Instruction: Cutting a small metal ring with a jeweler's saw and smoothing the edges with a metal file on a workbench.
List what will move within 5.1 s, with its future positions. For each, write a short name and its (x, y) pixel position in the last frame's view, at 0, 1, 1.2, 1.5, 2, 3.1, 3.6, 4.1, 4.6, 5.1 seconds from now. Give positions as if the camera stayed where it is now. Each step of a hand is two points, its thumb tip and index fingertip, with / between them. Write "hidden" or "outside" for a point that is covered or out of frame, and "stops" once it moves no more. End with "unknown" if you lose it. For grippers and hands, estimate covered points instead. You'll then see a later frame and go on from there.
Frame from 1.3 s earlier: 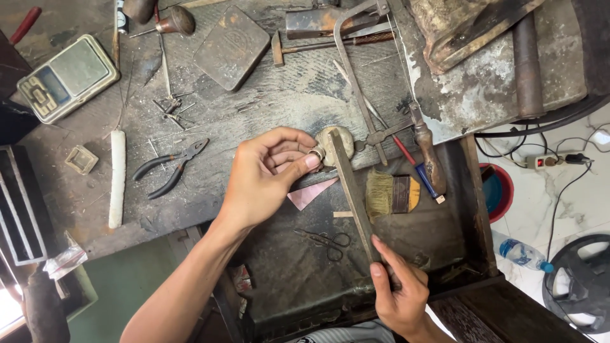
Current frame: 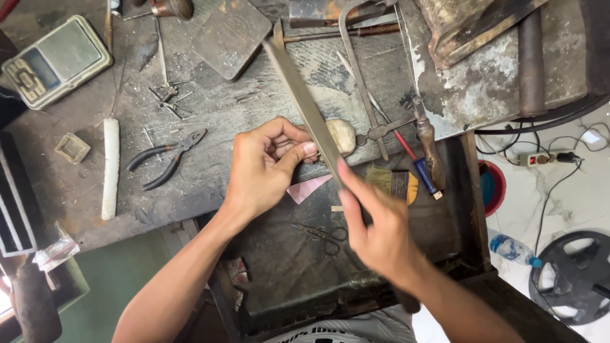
large flat metal file: (336, 170) (343, 170) (362, 234) (338, 175) (396, 219) (438, 225) (442, 249) stops
small silver ring: (315, 152) (318, 150) (317, 150) (317, 153) (307, 168) (311, 190) (310, 197) (327, 203) stops
left hand: (315, 147)/(308, 147) (314, 148)/(305, 150) (312, 150)/(302, 151) (313, 149)/(295, 151) (307, 177)/(301, 160) (306, 196)/(313, 179) (308, 198)/(317, 188) (329, 210)/(327, 185) (335, 207)/(325, 182) (331, 205)/(315, 169)
right hand: (342, 196)/(343, 165) (346, 190)/(346, 157) (367, 264)/(371, 241) (341, 200)/(343, 167) (393, 240)/(413, 225) (419, 215)/(441, 199) (379, 222)/(395, 243) (330, 201)/(338, 200) (334, 192)/(333, 203) (335, 193)/(333, 200)

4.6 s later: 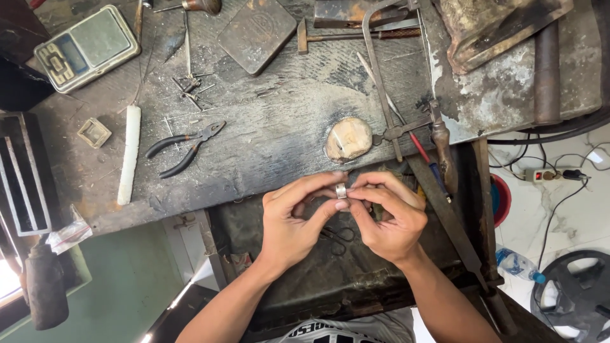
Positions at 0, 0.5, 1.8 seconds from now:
small silver ring: (341, 191) (341, 192) (301, 159)
left hand: (350, 201)/(342, 175) (346, 199)/(333, 162) (320, 185)/(312, 185)
right hand: (350, 186)/(348, 196) (350, 187)/(348, 193) (343, 203)/(353, 207)

